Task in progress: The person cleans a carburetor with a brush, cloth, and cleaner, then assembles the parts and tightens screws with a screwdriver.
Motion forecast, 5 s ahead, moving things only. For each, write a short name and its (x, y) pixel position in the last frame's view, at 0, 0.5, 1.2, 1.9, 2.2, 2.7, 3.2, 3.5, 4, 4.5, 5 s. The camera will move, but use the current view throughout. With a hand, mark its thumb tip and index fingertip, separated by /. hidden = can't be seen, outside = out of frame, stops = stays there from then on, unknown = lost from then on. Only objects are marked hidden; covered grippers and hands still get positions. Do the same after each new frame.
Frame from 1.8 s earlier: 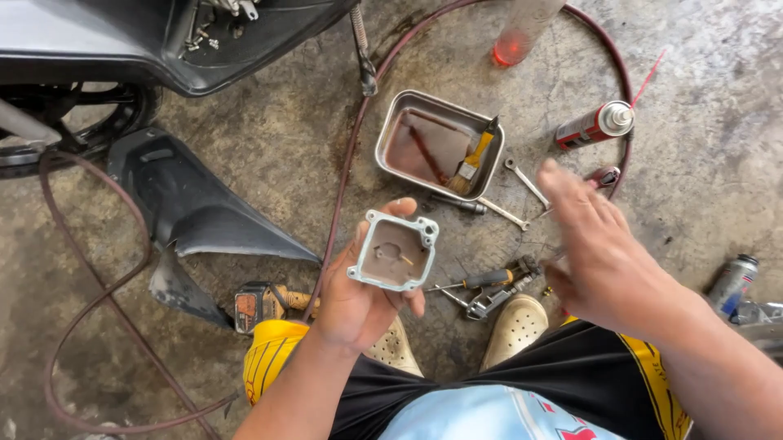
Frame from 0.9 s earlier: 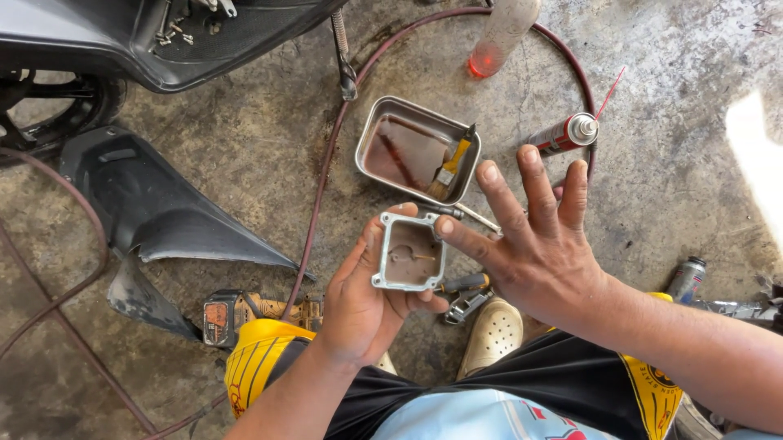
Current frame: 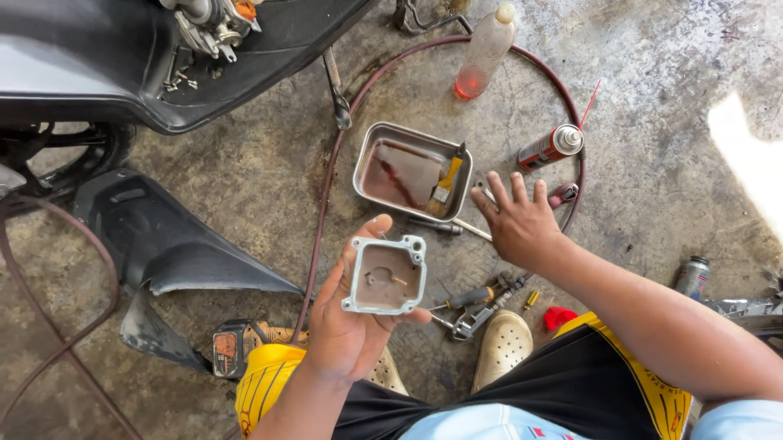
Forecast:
square metal carburetor float bowl: (385, 275) (149, 246) (148, 338) (218, 258) (225, 258) (227, 272) (178, 329) (180, 326) (190, 314) (222, 258) (183, 261)
left hand: (352, 253)/(389, 221) (155, 276)/(171, 231) (136, 334)/(154, 275) (168, 275)/(196, 212) (171, 271)/(200, 210) (168, 286)/(199, 220) (169, 316)/(175, 248) (132, 315)/(177, 241) (164, 290)/(193, 230) (174, 282)/(230, 185) (111, 278)/(165, 187)
right hand: (490, 227)/(472, 188) (509, 224)/(478, 193) (395, 179)/(391, 164) (416, 182)/(423, 184) (417, 183)/(421, 182) (416, 175)/(420, 176) (415, 176)/(413, 173) (412, 176)/(409, 179) (415, 131)/(417, 128) (408, 104)/(420, 106) (392, 165)/(373, 140)

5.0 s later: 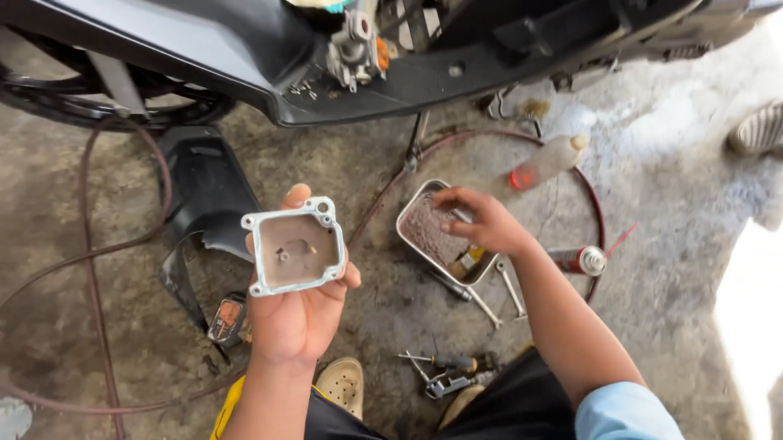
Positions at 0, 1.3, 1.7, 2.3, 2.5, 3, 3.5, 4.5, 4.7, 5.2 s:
square metal carburetor float bowl: (295, 249) (223, 235) (224, 213) (265, 216) (295, 217) (322, 220) (324, 221) (306, 221) (297, 209) (263, 211)
cream and teal cloth: (316, 4) outside outside (447, 228) (428, 262) (438, 178) (437, 182) (411, 199) (365, 230) (344, 263)
left hand: (255, 245)/(301, 192) (188, 230)/(218, 203) (192, 215)/(217, 184) (237, 219)/(266, 191) (263, 218)/(298, 193) (290, 219)/(327, 204) (293, 220)/(327, 203) (276, 223)/(314, 205) (269, 214)/(304, 206) (236, 226)/(263, 203)
right hand: (441, 226)/(433, 200) outside outside (452, 181)/(445, 193) (412, 246)/(404, 237) (397, 219)/(346, 200) (391, 217)/(349, 193) (423, 153)/(413, 171) (359, 216)/(363, 189) (336, 250)/(340, 233)

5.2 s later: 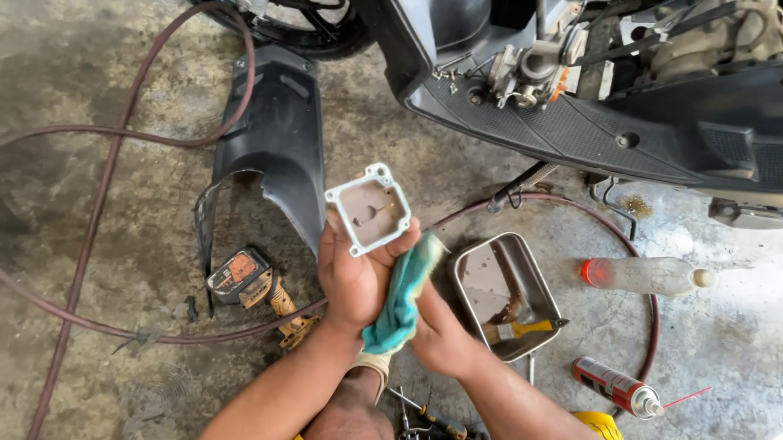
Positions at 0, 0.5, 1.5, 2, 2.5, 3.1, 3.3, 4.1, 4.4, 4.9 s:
square metal carburetor float bowl: (369, 210) (393, 220) (662, 307) (617, 362) (674, 403) (599, 408) (600, 417) outside outside outside
carburetor body with orange float: (530, 73) (530, 73) (530, 73) (529, 82) (615, 422) outside outside outside outside outside
cream and teal cloth: (405, 296) (370, 345) (367, 319) (367, 319) (367, 319) (367, 319) (367, 319) (367, 319) (367, 319) hidden
left hand: (330, 213)/(374, 200) (384, 226)/(408, 216) (499, 132)/(484, 77) (531, 101)/(532, 49) outside/(568, 351) outside outside outside outside (430, 434)/outside
right hand: (408, 280)/(419, 262) (394, 331)/(389, 283) (657, 358)/(673, 276) (639, 397)/(604, 339) outside/(655, 375) outside/(580, 382) outside/(578, 379) outside outside outside

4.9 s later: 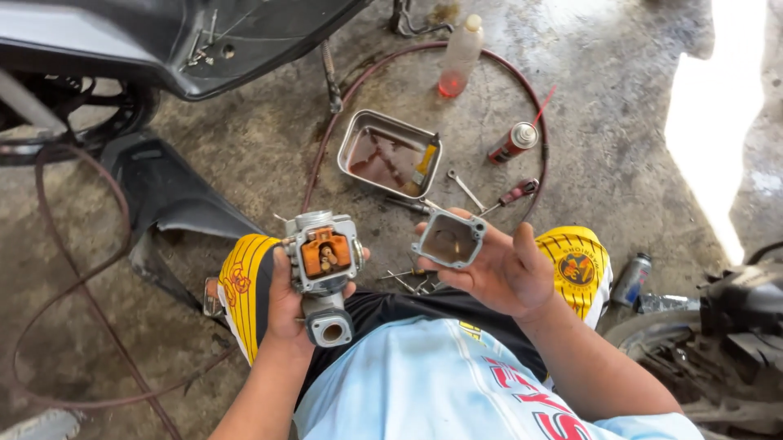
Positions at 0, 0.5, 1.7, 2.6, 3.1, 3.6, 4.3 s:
square metal carburetor float bowl: (449, 238) (475, 257) (426, 234) (344, 256) (320, 253) (308, 252) (307, 257)
carburetor body with orange float: (322, 260) (329, 257) (311, 261) (289, 266) (281, 265) (280, 265) (299, 256)
left hand: (276, 242)/(327, 227) (279, 234)/(330, 222) (256, 273)/(322, 239) (286, 313)/(240, 242) (290, 309)/(233, 245) (289, 311)/(236, 249) (267, 282)/(273, 235)
right hand: (533, 226)/(450, 213) (493, 286)/(479, 204) (457, 210)/(412, 205) (354, 303)/(352, 221) (327, 298)/(333, 233) (312, 298)/(321, 237) (303, 270)/(296, 233)

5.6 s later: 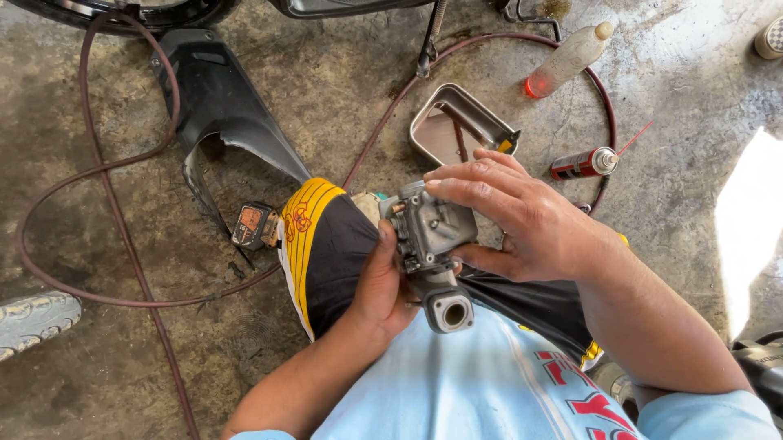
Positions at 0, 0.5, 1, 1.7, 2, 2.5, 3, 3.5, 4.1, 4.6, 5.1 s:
square metal carburetor float bowl: (440, 225) (440, 226) (457, 229) (523, 194) (516, 191) (483, 202) (478, 208) (462, 223) (499, 233) (545, 226) (363, 133)
carburetor body with orange float: (420, 242) (420, 243) (421, 233) (451, 220) (446, 215) (445, 212) (441, 216) (437, 220) (481, 216) (539, 209) (361, 113)
left hand: (384, 225)/(435, 214) (383, 225)/(432, 216) (398, 235)/(399, 204) (424, 211)/(419, 200) (419, 210)/(414, 198) (426, 210)/(410, 194) (426, 213)/(408, 194) (402, 206)/(431, 181) (449, 212)/(451, 182) (580, 264)/(480, 156) (392, 152)/(269, 41)
right hand: (451, 253)/(431, 190) (452, 258)/(432, 196) (467, 262)/(452, 192) (540, 231)/(518, 147) (531, 229)/(510, 143) (488, 239)/(480, 161) (473, 245)/(471, 175) (492, 285)/(495, 124) (520, 257)/(527, 147) (567, 262)/(577, 127) (450, 134)/(465, 132)

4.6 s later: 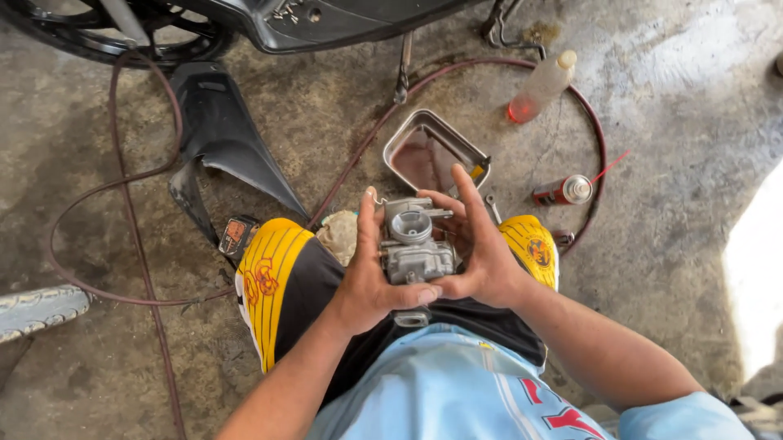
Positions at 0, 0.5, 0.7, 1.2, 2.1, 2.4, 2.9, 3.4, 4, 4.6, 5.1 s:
square metal carburetor float bowl: (418, 264) (225, 176) (261, 165) (275, 161) (281, 143) (276, 144) (275, 152) (270, 154) (268, 138) (282, 148) (265, 155)
carburetor body with orange float: (414, 247) (223, 159) (262, 160) (283, 158) (277, 141) (271, 142) (273, 149) (271, 151) (262, 139) (278, 146) (261, 153)
small metal screw: hidden hidden hidden (296, 9) (287, 124) (286, 126) hidden hidden hidden hidden hidden
small metal screw: hidden hidden hidden hidden hidden hidden hidden (269, 7) (280, 136) hidden hidden
left hand: (439, 305)/(369, 193) (233, 196)/(150, 100) (259, 163)/(216, 131) (264, 156)/(258, 142) (284, 134)/(248, 135) (287, 136)/(237, 138) (272, 146)/(241, 148) (255, 144)/(240, 150) (266, 123)/(233, 143) (284, 142)/(241, 149) (259, 149)/(231, 155)
right hand: (432, 301)/(462, 168) (368, 168)/(383, 166) (358, 149)/(374, 161) (322, 16)/(301, 10) (290, 128)/(290, 124) (289, 129)/(290, 124) (287, 57)/(291, 53) (278, 8)/(275, 12) (283, 137)/(286, 132) (312, 132)/(312, 122) (299, 13)/(299, 10)

